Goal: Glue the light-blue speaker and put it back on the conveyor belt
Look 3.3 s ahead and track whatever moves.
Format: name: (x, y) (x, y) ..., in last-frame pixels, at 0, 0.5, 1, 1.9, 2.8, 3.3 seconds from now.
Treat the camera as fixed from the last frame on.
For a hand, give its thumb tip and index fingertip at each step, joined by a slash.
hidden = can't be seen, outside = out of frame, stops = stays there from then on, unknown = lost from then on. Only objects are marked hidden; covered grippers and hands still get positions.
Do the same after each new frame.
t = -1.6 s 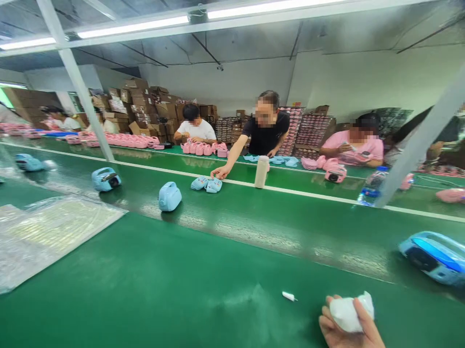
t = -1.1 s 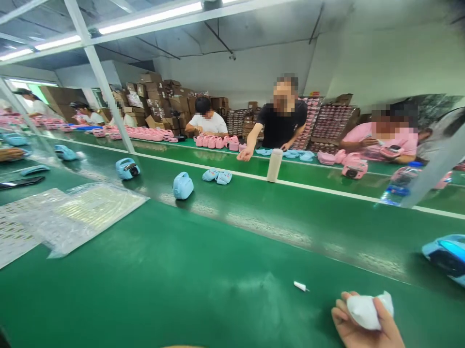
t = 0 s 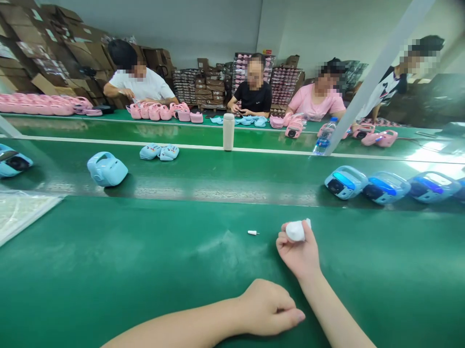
white glue tube: (297, 230) (352, 215) (342, 236) (257, 301) (256, 321) (255, 320)
right hand: (301, 221)/(294, 225) (342, 217)/(320, 213) (338, 236)/(309, 229) outside/(243, 295) outside/(238, 347) outside/(226, 310)

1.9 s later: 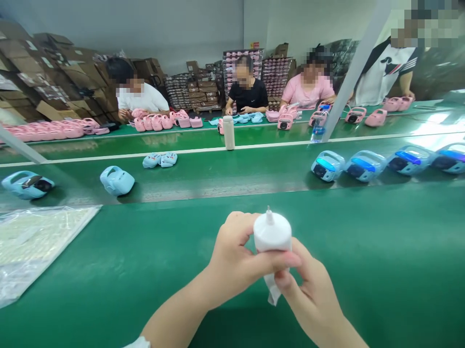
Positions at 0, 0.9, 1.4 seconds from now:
white glue tube: (272, 244) (274, 253) (273, 252)
left hand: (304, 265)/(285, 257) (316, 277)/(292, 243) (320, 279)/(282, 246)
right hand: (278, 270)/(263, 246) (281, 289)/(264, 275) (267, 305)/(253, 255)

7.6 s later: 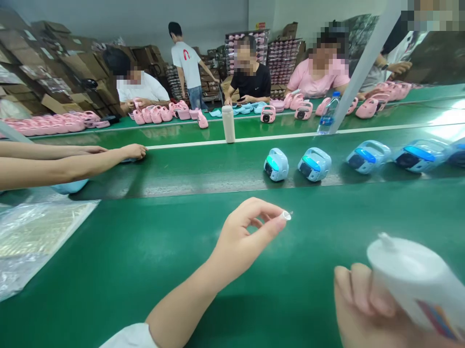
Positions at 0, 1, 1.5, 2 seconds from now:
white glue tube: (418, 285) (337, 243) hidden hidden
small white nozzle cap: (286, 216) (259, 213) stops
light-blue speaker with handle: (276, 165) (276, 165) (268, 163) (262, 166)
left hand: (285, 221)/(290, 221) (265, 152)/(263, 149) (262, 162)/(263, 161) (259, 161)/(261, 163)
right hand: outside/(392, 311) (349, 246)/(330, 237) unknown

